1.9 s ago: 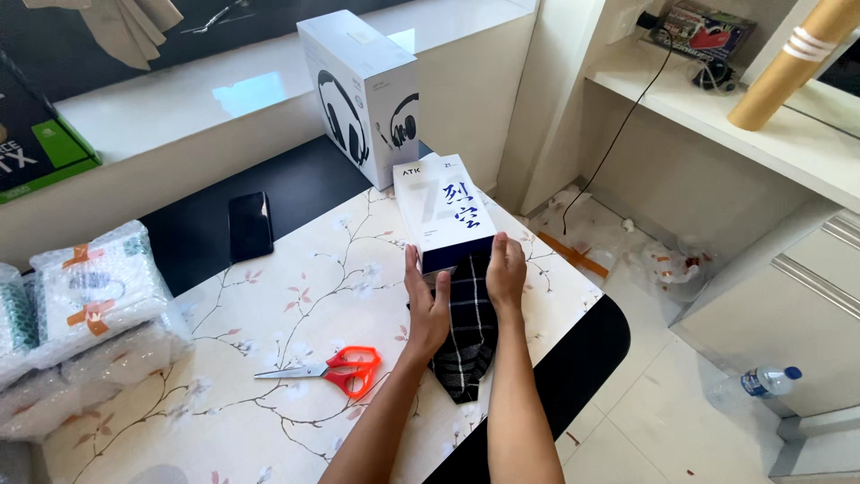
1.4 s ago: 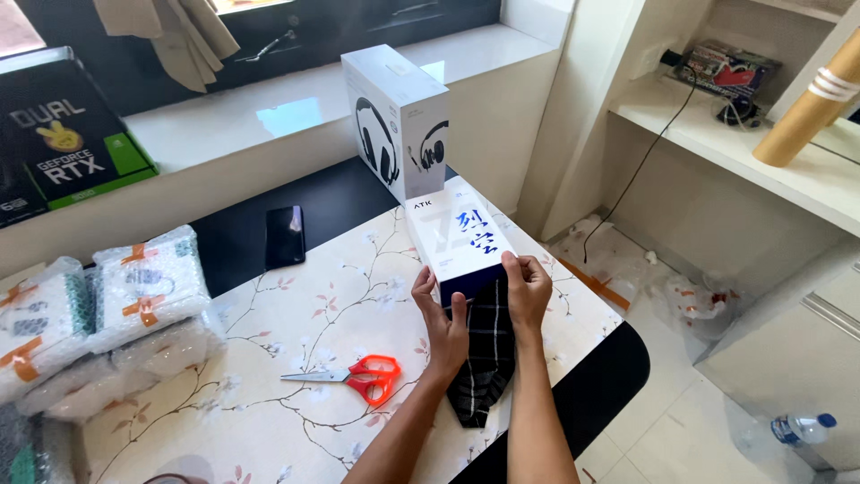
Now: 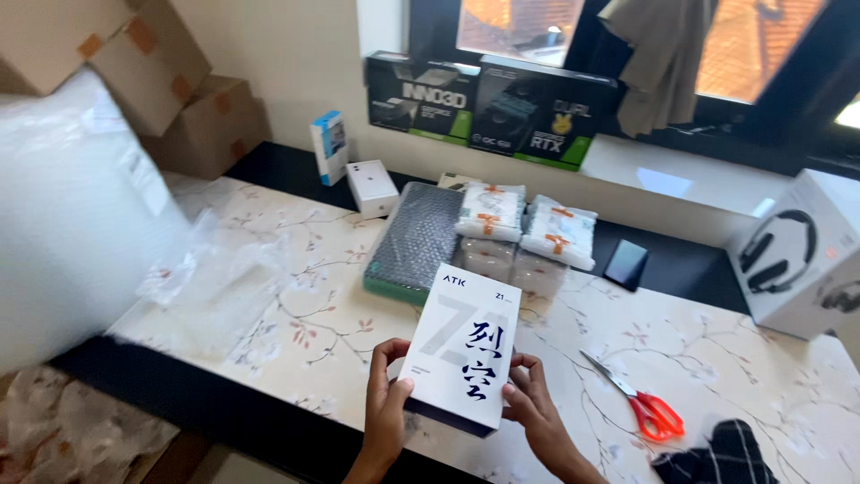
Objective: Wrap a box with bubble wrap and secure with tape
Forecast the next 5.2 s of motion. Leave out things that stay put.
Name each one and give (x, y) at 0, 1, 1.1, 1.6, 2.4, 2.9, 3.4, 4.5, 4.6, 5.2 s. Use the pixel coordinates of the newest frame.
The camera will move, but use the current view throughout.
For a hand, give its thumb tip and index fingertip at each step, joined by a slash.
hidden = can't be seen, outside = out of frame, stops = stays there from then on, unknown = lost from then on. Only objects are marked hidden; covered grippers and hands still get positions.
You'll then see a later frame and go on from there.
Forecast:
white ATK box: (461, 346) (319, 316) (311, 309) (306, 301) (296, 269) (278, 225) stops
bubble wrap sheet: (215, 285) (215, 285) (209, 292) (159, 311) (202, 312) (311, 339) (322, 368) (339, 366) (341, 378) (310, 363)
brown tape roll: (487, 359) (487, 359) (487, 359) (487, 359) (487, 359) (487, 359) (487, 359) (492, 351) (517, 326) (527, 330)
left hand: (408, 383)/(412, 351) (252, 331)/(225, 319) (240, 333)/(238, 325) (238, 352)/(247, 344) (169, 353)/(83, 362) (317, 404)/(340, 373) (263, 310)/(257, 295) (365, 345)/(331, 311) (361, 353)/(334, 312) (320, 295)/(301, 257)
right hand: (505, 381)/(508, 368) (348, 351)/(365, 309) (335, 343)/(360, 304) (344, 339)/(370, 290) (306, 324)/(320, 284) (366, 294)/(363, 284) (337, 304)/(326, 301) (472, 358)/(479, 326) (484, 321)/(498, 304) (358, 339)/(362, 301)

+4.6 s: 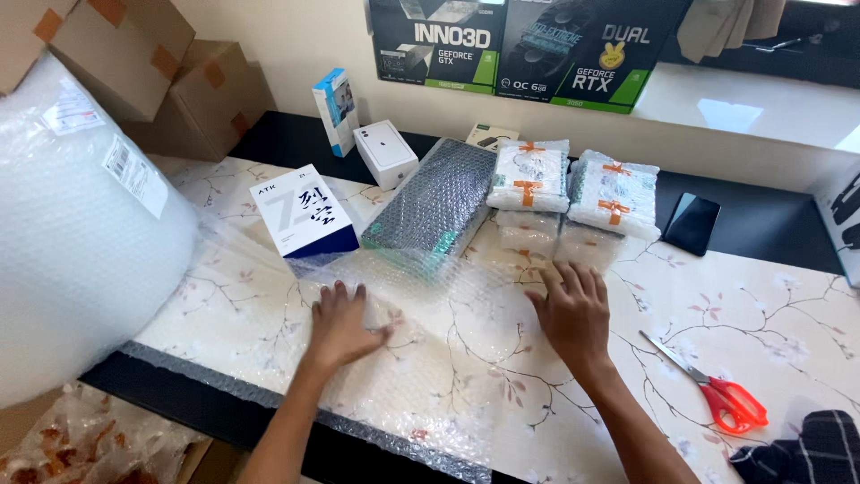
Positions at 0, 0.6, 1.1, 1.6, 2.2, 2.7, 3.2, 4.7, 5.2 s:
white ATK box: (304, 218) (304, 218) (304, 218) (304, 218) (304, 218) (304, 218) (304, 218) (298, 184) (316, 181)
bubble wrap sheet: (376, 356) (342, 346) (344, 342) (324, 353) (329, 345) (360, 343) (377, 348) (361, 347) (361, 347)
large bubble wrap roll: (81, 235) (81, 235) (81, 235) outside outside outside outside (216, 262) (216, 262)
brown tape roll: (564, 293) (583, 294) stops
left hand: (395, 331)/(361, 288) (344, 270)/(320, 231) (366, 297)/(332, 270) (202, 303)/(157, 289) (188, 306)/(144, 292) (202, 310)/(162, 291) (213, 314)/(179, 287) (320, 252)/(277, 224) (322, 249)/(275, 212)
right hand: (526, 290)/(541, 270) (390, 317)/(390, 276) (377, 300)/(403, 270) (341, 367)/(355, 313) (370, 382)/(378, 323) (421, 405)/(415, 340) (468, 419)/(458, 353) (311, 195)/(349, 183) (331, 173)/(361, 176)

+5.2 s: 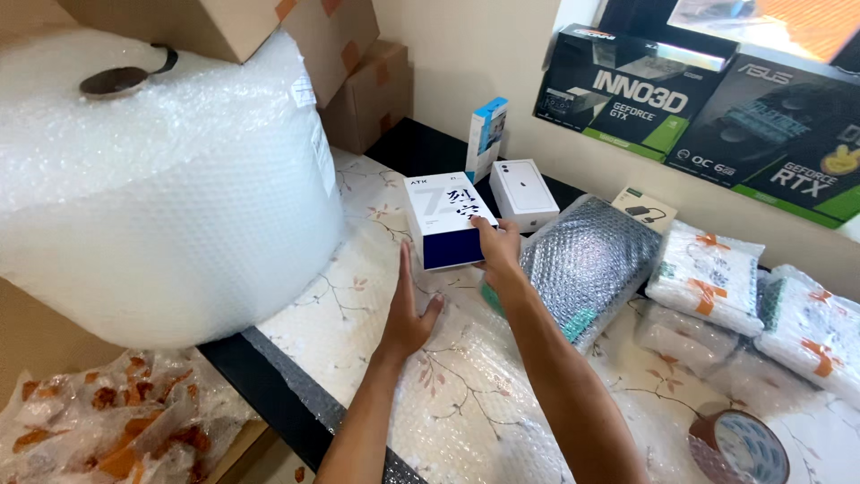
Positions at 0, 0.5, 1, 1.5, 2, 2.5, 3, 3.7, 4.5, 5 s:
white ATK box: (449, 218) (533, 353) outside outside outside outside outside outside outside outside
bubble wrap sheet: (450, 390) (450, 390) (450, 390) (450, 390) (450, 390) (450, 390) (450, 390) (450, 390) (476, 423) (492, 460)
brown tape roll: (738, 449) (738, 449) (738, 449) (738, 449) (738, 449) (738, 449) (738, 449) (772, 463) (773, 476) (773, 476)
left hand: (441, 295)/(407, 243) (439, 301)/(443, 284) outside/(656, 445) outside/(665, 434) (636, 482)/(657, 454) (617, 471)/(629, 451) (582, 434)/(595, 428) outside outside outside/(516, 467)
right hand: (469, 215)/(493, 222) (581, 438)/(593, 382) outside outside outside outside outside (680, 458)/(686, 425) outside/(713, 471) outside

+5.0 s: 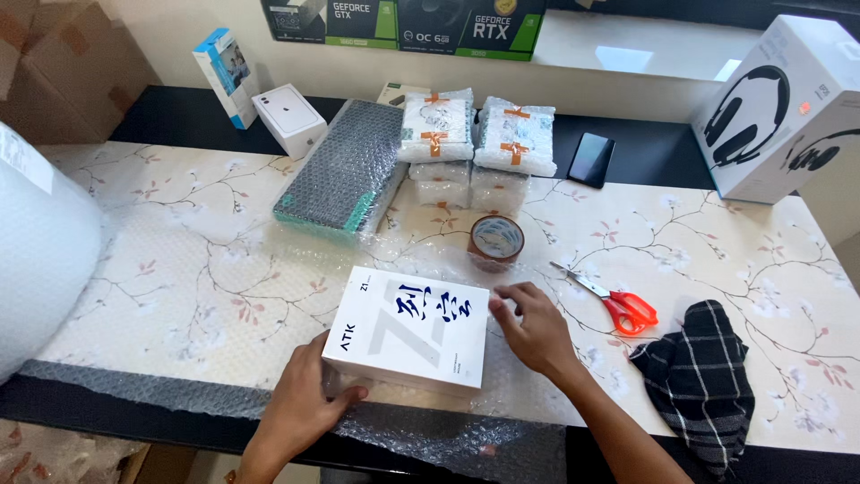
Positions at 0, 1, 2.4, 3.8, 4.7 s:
white ATK box: (408, 329) (459, 337) (454, 335) (422, 335) (400, 323)
left hand: (369, 387)/(339, 332) (396, 330)/(402, 301) (439, 412)/(425, 334) (404, 409)/(384, 343) (385, 394)/(364, 323)
right hand: (492, 299)/(494, 291) (446, 416)/(437, 398) (476, 434)/(499, 394) (564, 364)/(583, 319) (429, 389)/(453, 318)

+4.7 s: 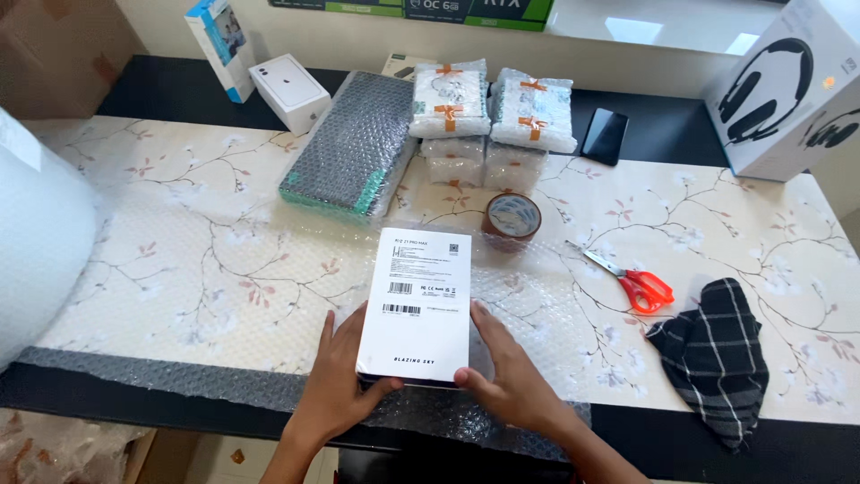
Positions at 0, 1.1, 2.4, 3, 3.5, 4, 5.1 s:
white ATK box: (417, 305) (417, 308) (417, 308) (422, 309) (415, 309) (338, 294) (305, 289)
bubble wrap sheet: (296, 316) (286, 316) (286, 314) (288, 317) (280, 314) (239, 308) (215, 309)
left hand: (405, 377)/(380, 305) (418, 434)/(394, 363) (408, 435)/(380, 405) (420, 446)/(418, 370) (387, 385)/(394, 368) (320, 400)/(292, 339) (255, 300)/(254, 307)
right hand: (451, 371)/(470, 300) (463, 295)/(466, 245) (434, 228)/(438, 205) (502, 256)/(503, 247) (479, 323)/(466, 306) (432, 315)/(420, 290) (332, 311)/(333, 273)

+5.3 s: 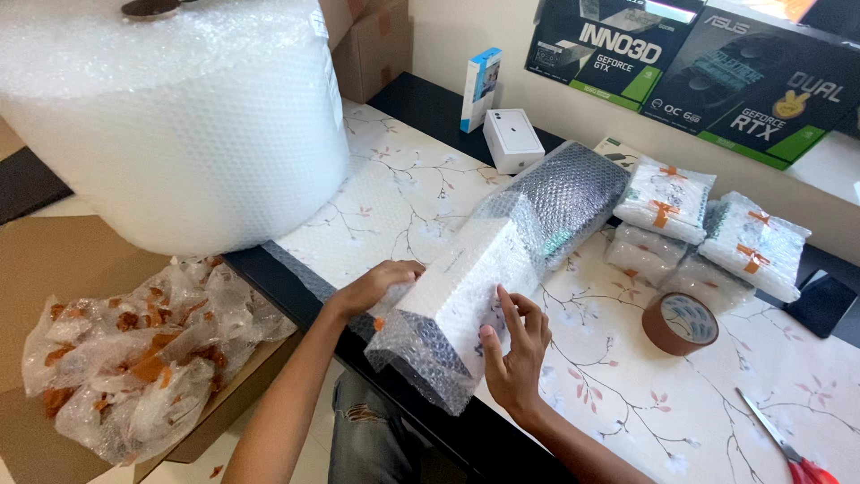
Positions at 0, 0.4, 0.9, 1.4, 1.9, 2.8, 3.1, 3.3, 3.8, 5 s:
white ATK box: (464, 296) (451, 284) (444, 281) (440, 281) (460, 291) (485, 307) (545, 346) (584, 381) (601, 377) (729, 465)
bubble wrap sheet: (396, 269) (396, 269) (393, 280) (403, 266) (404, 275) (395, 269) (433, 304) (449, 319) (464, 321) (532, 381)
left hand: (414, 274)/(434, 274) (423, 243)/(418, 264) (393, 243)/(405, 253) (410, 242)/(410, 257) (434, 244)/(431, 254) (394, 295)/(407, 291) (394, 300)/(411, 292) (395, 299)/(411, 290) (413, 297)/(412, 290) (540, 348)/(526, 314)
right hand: (488, 326)/(499, 290) (450, 327)/(462, 288) (492, 337)/(499, 307) (513, 340)/(513, 319) (519, 335)/(508, 317) (421, 338)/(430, 291) (583, 432)/(553, 366) (642, 456)/(609, 417) (528, 427)/(535, 415) outside

